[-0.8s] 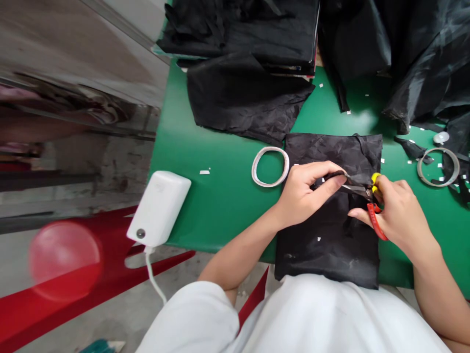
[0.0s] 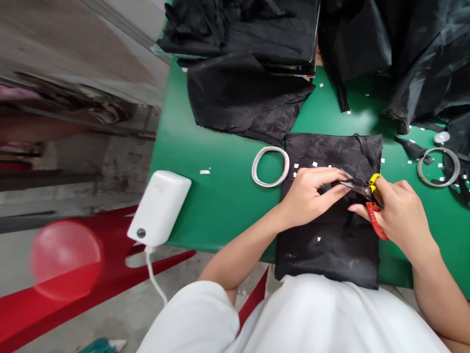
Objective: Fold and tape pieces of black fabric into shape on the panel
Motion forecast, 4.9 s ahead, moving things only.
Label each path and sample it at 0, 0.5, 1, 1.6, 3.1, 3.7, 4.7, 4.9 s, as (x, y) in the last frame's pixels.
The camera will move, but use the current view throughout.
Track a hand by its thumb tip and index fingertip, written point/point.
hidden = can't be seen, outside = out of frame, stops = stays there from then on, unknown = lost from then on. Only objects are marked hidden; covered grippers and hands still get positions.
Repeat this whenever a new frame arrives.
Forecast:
scissors with red and yellow handles: (369, 193) (369, 194) (368, 194) (365, 195) (373, 211) (390, 206) (379, 189) (373, 190)
small black fabric piece: (339, 182) (338, 182) (336, 182) (329, 193) (349, 184) (363, 184) (323, 149) (327, 154)
left hand: (352, 188)/(352, 192) (352, 186)/(352, 192) (351, 184)/(351, 190) (332, 169)/(328, 184) (356, 191)/(350, 189) (362, 201)/(351, 193) (335, 160)/(326, 155) (341, 168)/(330, 161)
right hand: (353, 202)/(370, 196) (354, 201)/(374, 205) (355, 199)/(375, 207) (346, 211)/(367, 197) (365, 213)/(366, 213) (367, 206)/(377, 211) (352, 199)/(371, 187) (348, 202)/(368, 191)

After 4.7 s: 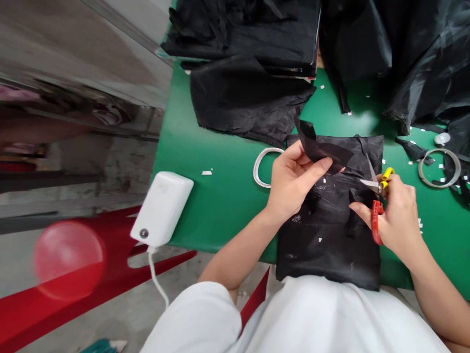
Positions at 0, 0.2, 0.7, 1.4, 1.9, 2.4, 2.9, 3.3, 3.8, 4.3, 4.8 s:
scissors with red and yellow handles: (380, 190) (375, 191) (370, 193) (368, 195) (367, 195) (369, 192) stops
small black fabric piece: (325, 150) (328, 155) (341, 161) (342, 162) (339, 160) (342, 156) (338, 161) (339, 161) stops
left hand: (336, 161)/(327, 157) (343, 169)/(331, 162) (357, 184)/(340, 177) (358, 187)/(340, 176) (354, 189)/(342, 170) (351, 188)/(340, 167) (352, 183)/(344, 164) (355, 183)/(344, 171) (355, 185)/(340, 174) (355, 186)/(339, 174) (354, 191)/(336, 164)
right hand: (353, 200)/(372, 188) (349, 202)/(369, 192) (349, 204)/(369, 200) (351, 200)/(377, 210) (354, 198)/(376, 210) (350, 201)/(375, 210) (349, 204)/(369, 204) stops

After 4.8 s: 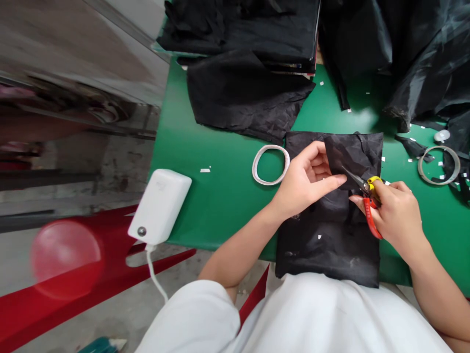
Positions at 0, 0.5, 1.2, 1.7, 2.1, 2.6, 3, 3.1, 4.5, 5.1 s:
small black fabric piece: (342, 157) (339, 156) (338, 154) (337, 154) (337, 159) (340, 165) stops
left hand: (353, 187)/(336, 160) (349, 183)/(335, 156) (348, 178)/(341, 155) (349, 176)/(339, 161) (353, 183)/(344, 167) (359, 187)/(348, 175) (360, 190)/(351, 178) (360, 190)/(351, 179) (356, 187)/(347, 174) (356, 184)/(346, 172)
right hand: (349, 200)/(369, 202) (350, 199)/(371, 204) (355, 194)/(374, 207) (351, 199)/(370, 203) (349, 201)/(371, 205) (352, 200)/(368, 202) (351, 202)/(368, 200) (351, 202)/(368, 201) (355, 196)/(375, 209) (352, 200)/(375, 210)

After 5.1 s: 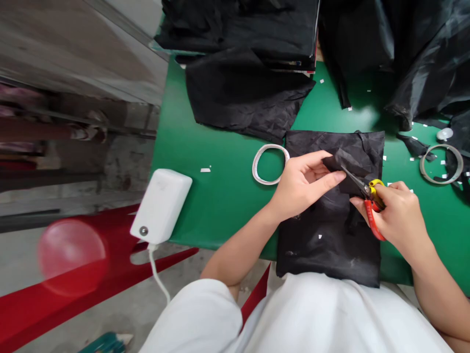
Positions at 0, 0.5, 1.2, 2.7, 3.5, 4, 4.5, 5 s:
scissors with red and yellow handles: (368, 191) (369, 192) (368, 192) (367, 194) (368, 193) (375, 193) (376, 197) (389, 202)
small black fabric piece: (344, 166) (343, 173) (344, 177) (347, 182) (349, 180) (349, 184) (350, 187) (359, 183)
left hand: (357, 184)/(347, 172) (361, 189)/(348, 177) (360, 185)/(348, 185) (361, 180)/(351, 185) (355, 187)/(351, 194) (353, 177)/(351, 189) (352, 167)/(358, 177) (363, 184)/(355, 190)
right hand: (353, 200)/(376, 210) (352, 200)/(372, 207) (353, 199)/(373, 207) (346, 208)/(370, 211) (352, 202)/(371, 208) (357, 198)/(376, 212) (354, 206)/(372, 212) (365, 199)/(380, 215)

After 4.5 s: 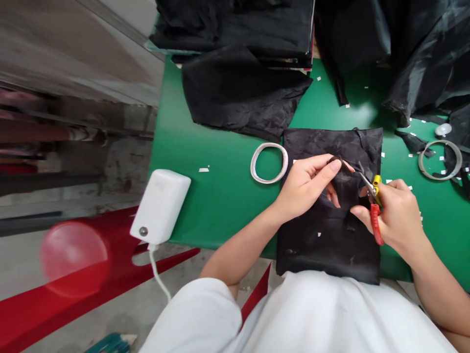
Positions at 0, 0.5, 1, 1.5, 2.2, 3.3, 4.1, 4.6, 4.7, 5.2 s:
scissors with red and yellow handles: (374, 194) (387, 199) (382, 195) (371, 185) (367, 185) stops
small black fabric piece: (347, 183) (357, 180) (347, 166) (331, 155) (337, 160) (335, 158) (336, 158) (336, 154) (337, 154) (342, 163)
left hand: (348, 163)/(355, 174) (360, 180)/(353, 187) (359, 179)/(345, 177) (345, 162)/(330, 164) (354, 175)/(340, 174) (351, 170)/(338, 167) (351, 170)/(337, 167) (349, 164)/(339, 167) (350, 164)/(339, 167) (355, 171)/(339, 178)
right hand: (352, 203)/(370, 209) (363, 196)/(378, 212) (361, 196)/(376, 209) (352, 195)/(367, 187) (351, 195)/(370, 197) (355, 191)/(375, 204) (357, 189)/(376, 205) (355, 195)/(375, 205) (353, 197)/(374, 204) (351, 197)/(369, 199)

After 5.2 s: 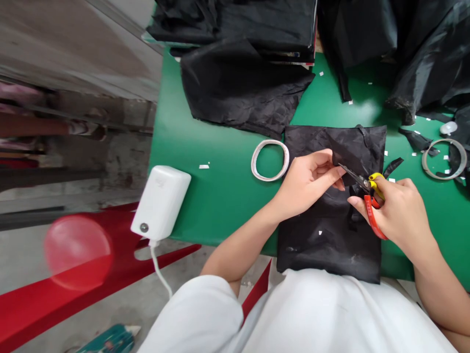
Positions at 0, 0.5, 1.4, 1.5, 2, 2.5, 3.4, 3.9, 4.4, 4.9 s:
small black fabric piece: (346, 162) (349, 165) (343, 158) (345, 155) (339, 154) (340, 153) (347, 160) (349, 163) stops
left hand: (359, 170)/(341, 177) (360, 179)/(351, 180) (361, 178)/(345, 171) (356, 175)/(341, 168) (353, 168)/(344, 169) (357, 167)/(344, 165) (358, 173)/(345, 180) (359, 177)/(345, 185) (351, 175)/(349, 183) (357, 176)/(352, 181)
right hand: (353, 196)/(371, 198) (354, 195)/(372, 200) (358, 191)/(380, 209) (358, 191)/(381, 209) (359, 192)/(380, 209) (350, 196)/(375, 203) (349, 198)/(372, 200) (353, 195)/(373, 202) (360, 193)/(372, 202) (365, 191)/(376, 208)

